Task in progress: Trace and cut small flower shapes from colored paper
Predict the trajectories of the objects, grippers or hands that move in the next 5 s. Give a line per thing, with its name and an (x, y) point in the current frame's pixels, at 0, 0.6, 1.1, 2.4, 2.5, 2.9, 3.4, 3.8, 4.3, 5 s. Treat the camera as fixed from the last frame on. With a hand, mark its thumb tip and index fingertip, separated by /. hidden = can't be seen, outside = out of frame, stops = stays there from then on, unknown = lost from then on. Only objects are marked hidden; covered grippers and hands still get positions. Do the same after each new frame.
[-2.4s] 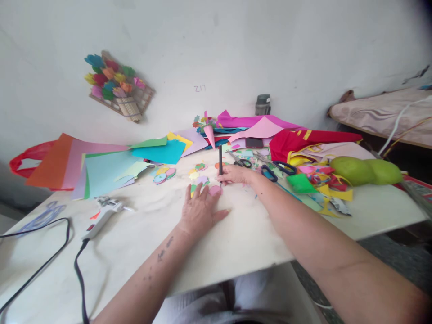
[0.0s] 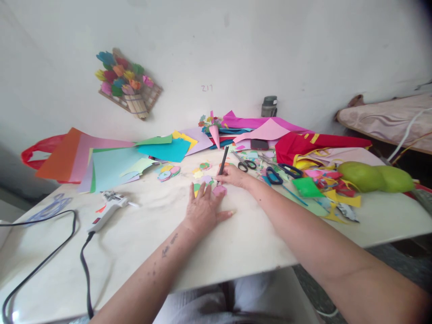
left hand: (232, 212)/(224, 191) (232, 212)/(224, 191) (232, 213)/(224, 192) (232, 214)/(225, 191) (232, 214)/(225, 191) (233, 213)/(225, 191) (232, 213)/(225, 191) (235, 217)/(224, 191) stops
right hand: (213, 179)/(215, 181) (215, 178)/(218, 179) (218, 177)/(220, 178) (210, 184)/(212, 184) (211, 185)/(213, 185) (211, 183)/(213, 184) (211, 181)/(214, 182) (211, 181)/(212, 182) (210, 187)/(212, 188) (209, 189)/(212, 190)

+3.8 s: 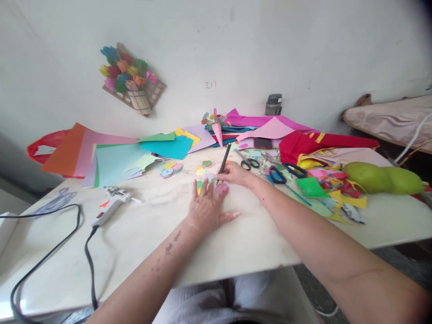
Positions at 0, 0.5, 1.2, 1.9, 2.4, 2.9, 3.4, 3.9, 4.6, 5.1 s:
right hand: (214, 178)/(215, 179) (213, 184)/(215, 186) (212, 186)/(214, 187) (212, 185)/(215, 185) (211, 184)/(214, 184) (222, 176)/(224, 178) (225, 182)/(226, 183) (225, 183)/(227, 184) (224, 182)/(226, 183) (225, 181)/(228, 181)

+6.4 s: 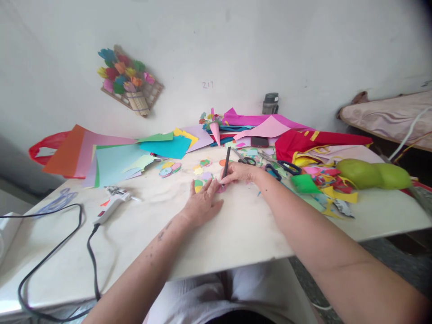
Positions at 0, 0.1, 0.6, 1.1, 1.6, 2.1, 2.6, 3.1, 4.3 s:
left hand: (220, 202)/(220, 182) (220, 202)/(220, 181) (221, 202)/(218, 182) (221, 202)/(220, 181) (221, 202)/(222, 183) (222, 202)/(221, 185) (221, 202)/(222, 183) (221, 203)/(213, 175) (217, 198)/(211, 172)

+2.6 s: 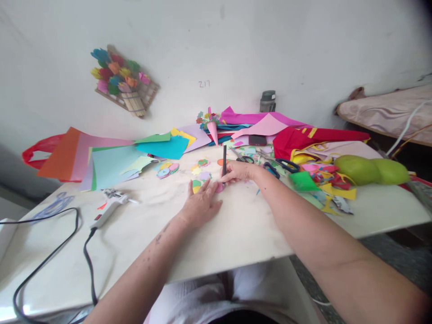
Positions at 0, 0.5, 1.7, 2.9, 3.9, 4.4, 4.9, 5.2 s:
left hand: (220, 202)/(220, 183) (219, 203)/(211, 175) (216, 198)/(209, 172) (216, 198)/(210, 173) (216, 198)/(210, 173) (215, 198)/(210, 173) (212, 187)/(212, 174) (219, 187)/(209, 184)

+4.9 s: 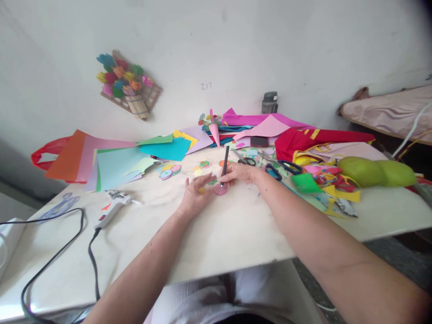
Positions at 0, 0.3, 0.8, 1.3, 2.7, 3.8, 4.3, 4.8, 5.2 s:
black pen: (225, 162) (230, 157) (234, 161) (232, 166) (241, 158) (233, 163) (230, 164) stops
round pink paper cutout: (221, 190) (221, 190) (220, 185) (215, 179) (225, 166) (216, 177) (213, 180) stops
left hand: (214, 189)/(214, 175) (221, 188)/(211, 185) (223, 187)/(215, 189) (215, 179)/(213, 189) (215, 182)/(213, 187) (208, 176)/(207, 181) (210, 177)/(206, 183) (212, 178)/(206, 181) (212, 179)/(207, 177)
right hand: (219, 181)/(220, 183) (218, 171)/(220, 173) (220, 168)/(219, 169) (215, 177)/(218, 179) (227, 162)/(229, 165) (217, 172)/(220, 174) (214, 173)/(217, 176) (210, 175)/(215, 178) (211, 174)/(215, 179)

